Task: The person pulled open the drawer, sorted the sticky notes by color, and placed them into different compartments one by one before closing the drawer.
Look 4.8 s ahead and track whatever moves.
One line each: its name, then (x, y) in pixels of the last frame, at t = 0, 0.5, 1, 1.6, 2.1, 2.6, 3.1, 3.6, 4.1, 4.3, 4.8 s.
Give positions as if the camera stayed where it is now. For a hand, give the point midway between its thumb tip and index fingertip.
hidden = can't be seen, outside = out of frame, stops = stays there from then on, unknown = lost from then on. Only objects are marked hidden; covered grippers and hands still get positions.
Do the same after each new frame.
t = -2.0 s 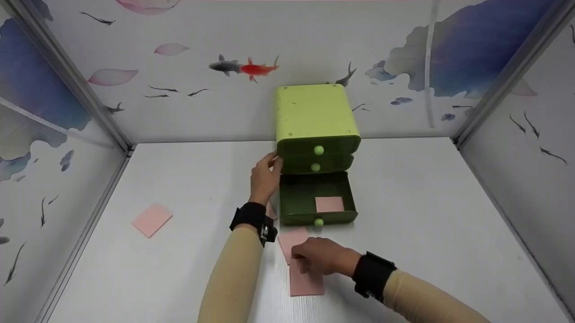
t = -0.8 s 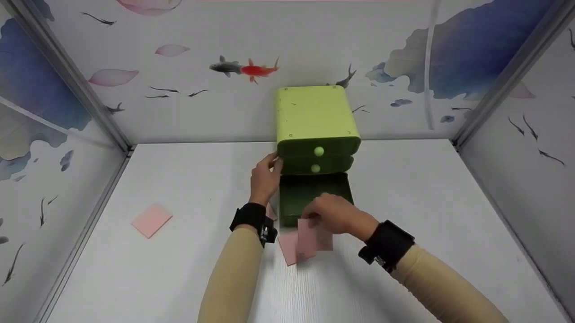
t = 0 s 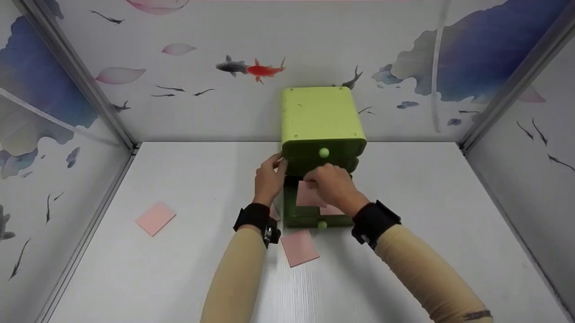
pink sticky note pad: (312, 194) (305, 205) stops
pink sticky note pad: (300, 248) (300, 248) (300, 248) (300, 248) (300, 248) (300, 248) (300, 248) (296, 250) (297, 253) (298, 255) (303, 261)
right hand: (312, 185) (307, 198) (305, 200) (307, 200) (310, 199) (304, 202) (292, 239) (296, 249) (302, 250) (303, 250) (307, 259)

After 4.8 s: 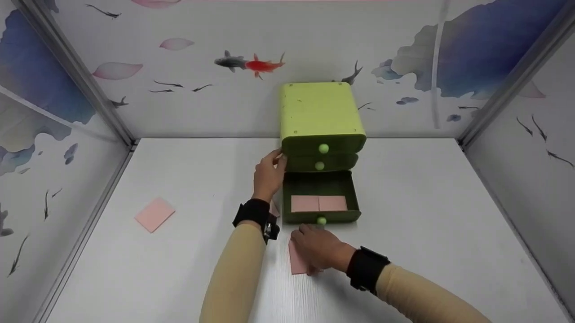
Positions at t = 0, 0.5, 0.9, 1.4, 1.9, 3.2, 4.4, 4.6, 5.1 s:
pink sticky note pad: (303, 257) (306, 257) (307, 258) (310, 253) (313, 248) (334, 192) (335, 202) stops
right hand: (307, 255) (309, 248) (312, 247) (310, 240) (311, 234) (334, 183) (344, 186) (349, 182) (364, 159)

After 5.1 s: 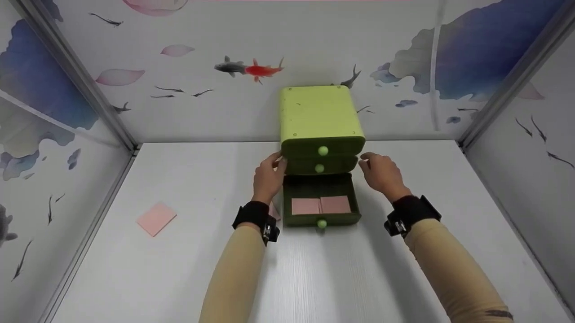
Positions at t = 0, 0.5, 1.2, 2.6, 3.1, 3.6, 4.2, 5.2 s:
pink sticky note pad: (273, 213) (273, 213) (273, 213) (263, 214) (260, 210) (254, 201) (253, 188) (301, 188)
left hand: (289, 156) (288, 155) (268, 195) (266, 204) (262, 196) (258, 189) (257, 178) (304, 179)
right hand: (363, 162) (355, 159) (354, 154) stops

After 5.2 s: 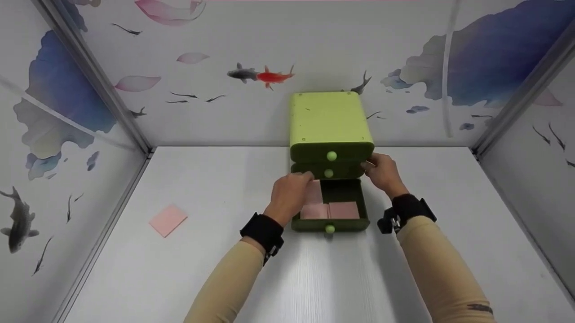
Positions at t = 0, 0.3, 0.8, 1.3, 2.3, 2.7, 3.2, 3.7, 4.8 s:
pink sticky note pad: (309, 193) (314, 199) (314, 206) stops
left hand: (312, 184) (319, 188) (320, 197) (321, 198) (320, 198) (318, 195) (302, 194) (272, 199) (177, 216)

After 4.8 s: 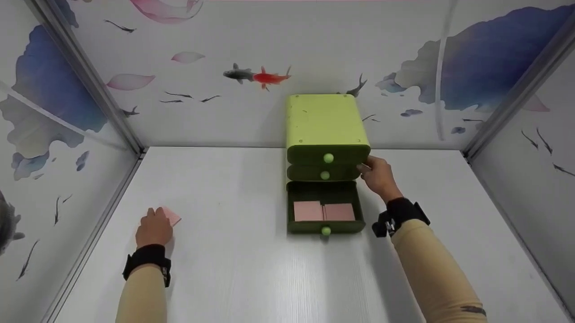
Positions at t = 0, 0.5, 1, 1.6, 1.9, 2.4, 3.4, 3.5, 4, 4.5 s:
pink sticky note pad: (164, 220) (168, 221) (174, 222) (186, 217) (193, 212) (208, 203) (269, 194) (277, 193) (309, 197) (311, 207)
left hand: (170, 218) (173, 218) (178, 217) (190, 204) (199, 199) (215, 191) (276, 186) (284, 186) (319, 189) (322, 197)

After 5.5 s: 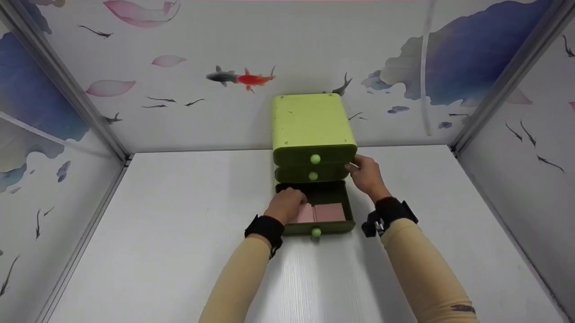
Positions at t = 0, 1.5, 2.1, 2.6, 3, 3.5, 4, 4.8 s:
pink sticky note pad: (330, 213) (330, 213) (330, 213) (330, 213) (329, 207) (326, 198) (324, 186) hidden
pink sticky note pad: (302, 213) (298, 213) (298, 213) (298, 213) (298, 209) (296, 199) (295, 187) hidden
green drawer with round knob: (314, 211) (314, 211) (314, 210) (315, 208) (316, 205) (312, 199) (310, 190) (310, 186)
left hand: (307, 203) (305, 222) (317, 241) (321, 238) (322, 235) (320, 223) (315, 207) (313, 198)

